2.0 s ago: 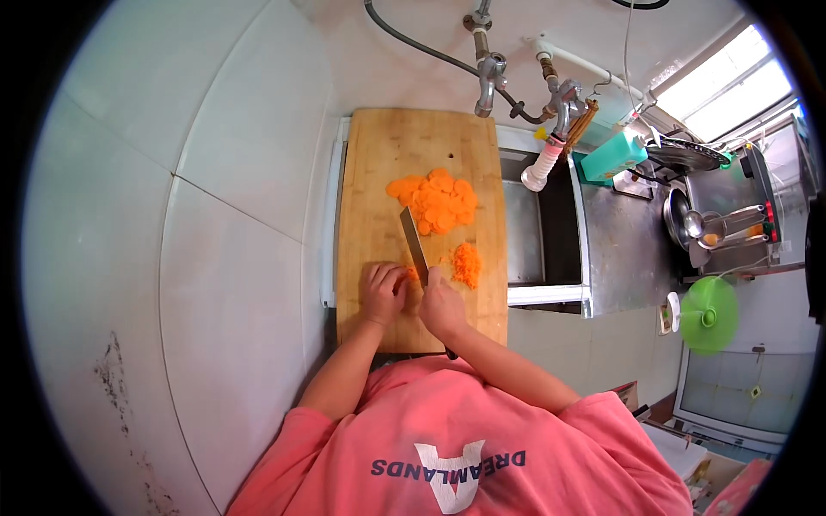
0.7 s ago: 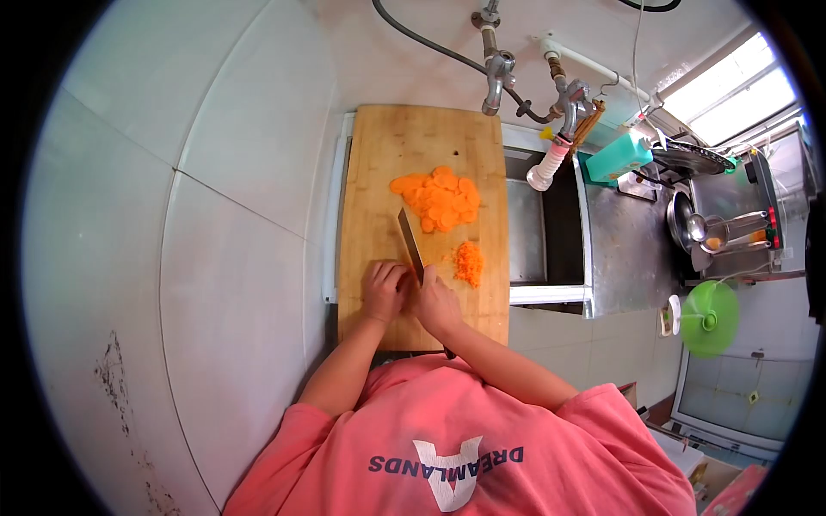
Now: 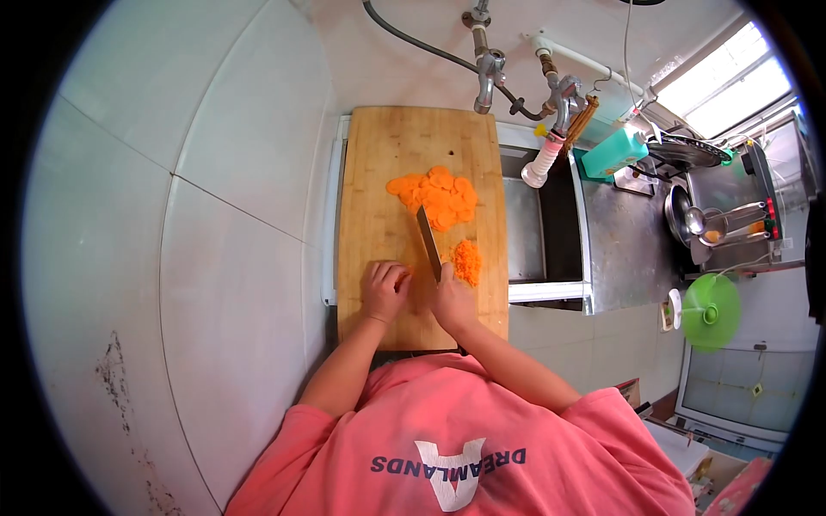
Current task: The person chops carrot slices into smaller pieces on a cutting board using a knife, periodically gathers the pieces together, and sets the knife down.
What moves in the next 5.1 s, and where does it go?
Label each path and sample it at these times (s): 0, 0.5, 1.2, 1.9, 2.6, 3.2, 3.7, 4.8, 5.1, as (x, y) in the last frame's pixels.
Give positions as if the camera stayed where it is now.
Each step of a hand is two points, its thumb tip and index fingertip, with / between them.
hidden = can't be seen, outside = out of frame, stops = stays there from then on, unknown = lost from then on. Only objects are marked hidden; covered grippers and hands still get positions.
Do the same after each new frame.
kitchen cleaver with black handle: (431, 248) (417, 252) (405, 248) (410, 248) (398, 246) (411, 247) (400, 250) (414, 245) (414, 245)
right hand: (437, 293)/(445, 276) (431, 294)/(435, 281) (419, 296)/(424, 278) (419, 295)/(428, 277) (413, 292)/(419, 275) (419, 295)/(429, 276) (413, 297)/(418, 280) (421, 293)/(430, 274) (421, 295)/(431, 276)

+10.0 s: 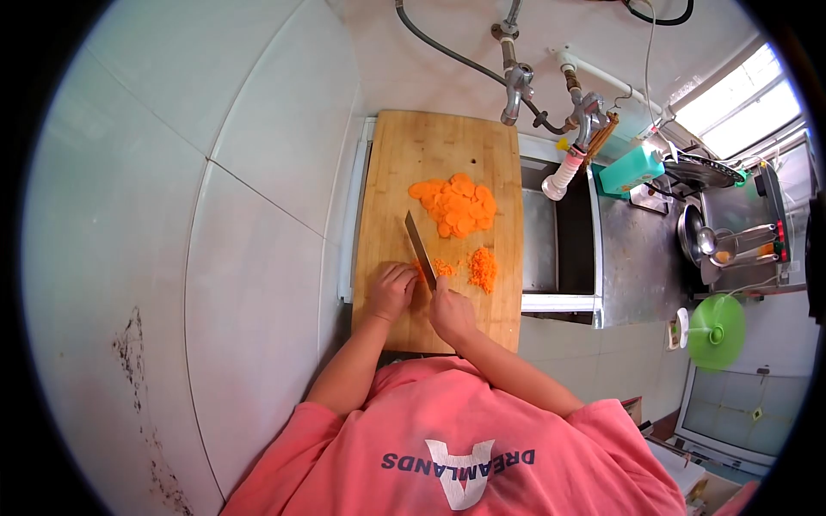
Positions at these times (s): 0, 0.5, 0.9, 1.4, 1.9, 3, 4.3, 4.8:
kitchen cleaver with black handle: (421, 254) (417, 249) (432, 250) (438, 251) (431, 252) (421, 248) stops

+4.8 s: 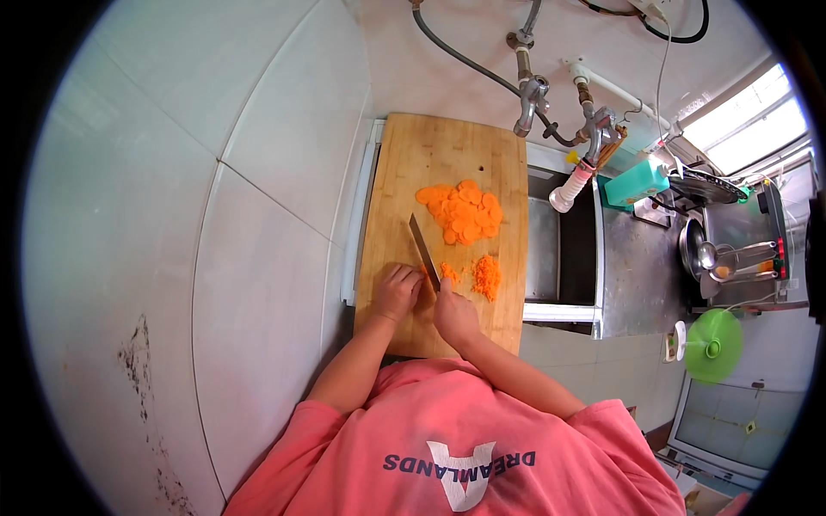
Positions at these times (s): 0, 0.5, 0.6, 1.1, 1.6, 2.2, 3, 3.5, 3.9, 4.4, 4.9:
kitchen cleaver with black handle: (426, 255) (429, 251) (432, 251) (442, 257) (430, 252) (428, 255) (433, 254) (431, 256) (428, 256) (423, 254) (445, 256)

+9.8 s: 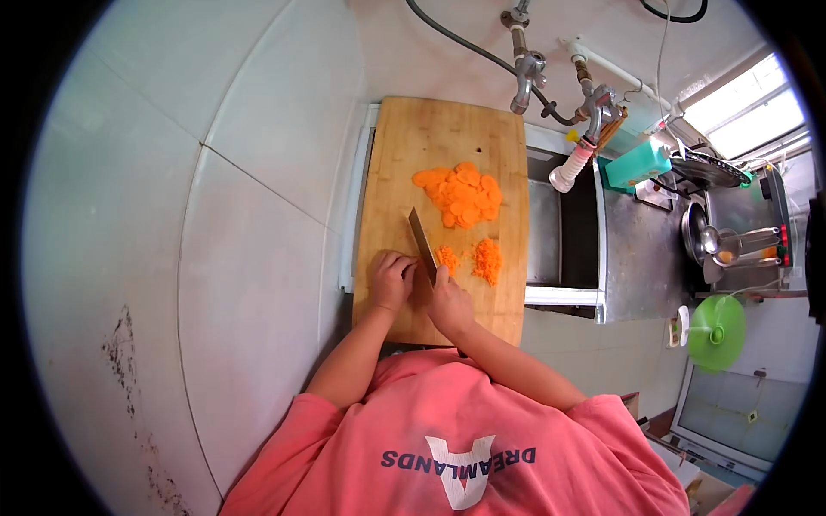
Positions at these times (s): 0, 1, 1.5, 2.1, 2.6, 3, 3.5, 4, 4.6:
left hand: (412, 264)/(414, 260) (409, 266)/(411, 260) (410, 265)/(409, 260) (409, 263)/(408, 260) (407, 264)/(406, 259) (408, 263)/(408, 260) (402, 259)/(400, 259) (399, 257)/(398, 256) (399, 252)/(397, 251)
right hand: (430, 302)/(442, 279) (436, 293)/(439, 280) (432, 294)/(437, 276) (439, 292)/(449, 277) (431, 297)/(436, 279) (432, 291)/(441, 278) (429, 299)/(436, 279) (431, 300)/(437, 282) (451, 294)/(454, 279)

